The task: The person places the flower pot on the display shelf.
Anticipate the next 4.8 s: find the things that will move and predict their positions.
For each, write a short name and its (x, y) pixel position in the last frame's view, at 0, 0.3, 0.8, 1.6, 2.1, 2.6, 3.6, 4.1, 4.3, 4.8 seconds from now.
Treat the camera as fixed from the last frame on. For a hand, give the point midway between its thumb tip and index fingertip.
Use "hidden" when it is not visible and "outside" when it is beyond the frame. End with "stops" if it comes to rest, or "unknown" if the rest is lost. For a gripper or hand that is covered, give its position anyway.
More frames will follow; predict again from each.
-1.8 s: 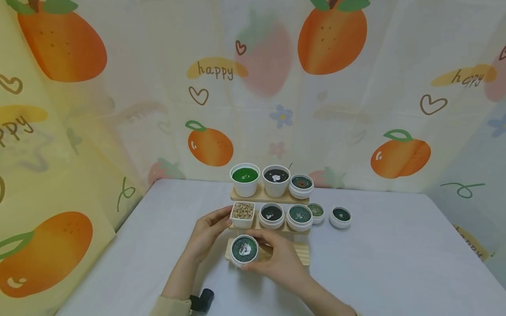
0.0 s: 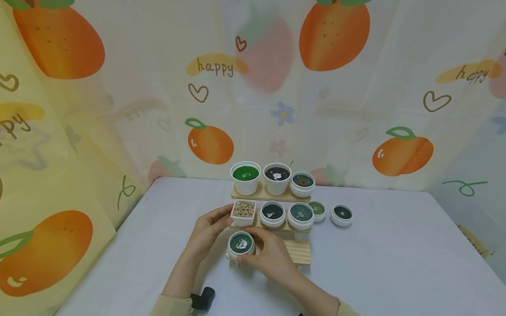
right hand: (235, 242) (235, 242) (242, 246) (260, 258) (286, 262) (310, 245) (339, 207) (340, 208) (340, 210) (337, 212)

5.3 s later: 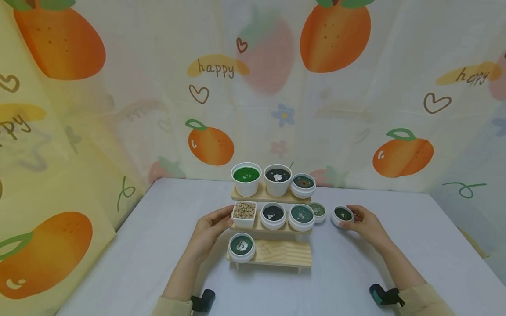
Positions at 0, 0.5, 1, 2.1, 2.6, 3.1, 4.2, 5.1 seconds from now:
round white pot with dark green filling: (342, 217) (343, 217) (343, 217) (345, 205) (340, 205) (330, 211) (287, 247) (274, 249)
right hand: (336, 215) (337, 215) (338, 215) (341, 203) (336, 203) (326, 210) (283, 245) (270, 249)

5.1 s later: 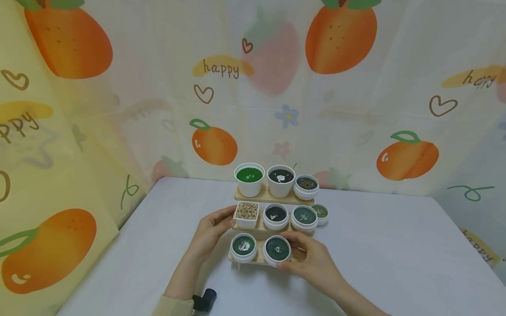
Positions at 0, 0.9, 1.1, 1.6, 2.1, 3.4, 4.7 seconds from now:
right hand: (272, 249) (270, 247) (270, 247) (270, 248) (276, 251) (322, 229) (319, 206)

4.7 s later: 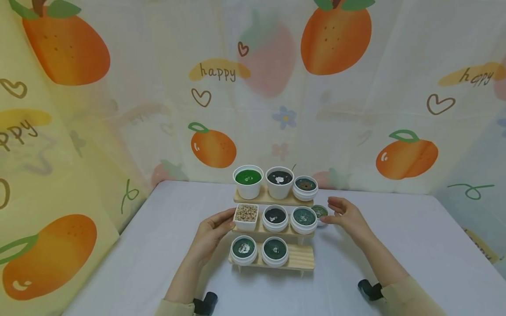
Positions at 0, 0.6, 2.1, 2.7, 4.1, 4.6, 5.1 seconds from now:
round white pot with light green filling: (319, 214) (320, 215) (319, 215) (320, 214) (328, 231) (327, 244) (318, 254)
right hand: (319, 207) (316, 211) (314, 214) (315, 213) (322, 228) (322, 241) (313, 250)

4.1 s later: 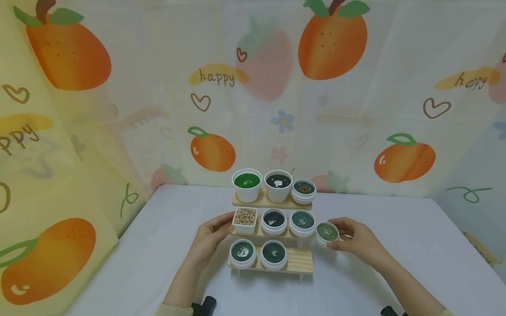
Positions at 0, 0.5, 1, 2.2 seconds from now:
round white pot with light green filling: (327, 233) (326, 247) (317, 257) (302, 256)
right hand: (321, 231) (320, 244) (311, 253) (297, 255)

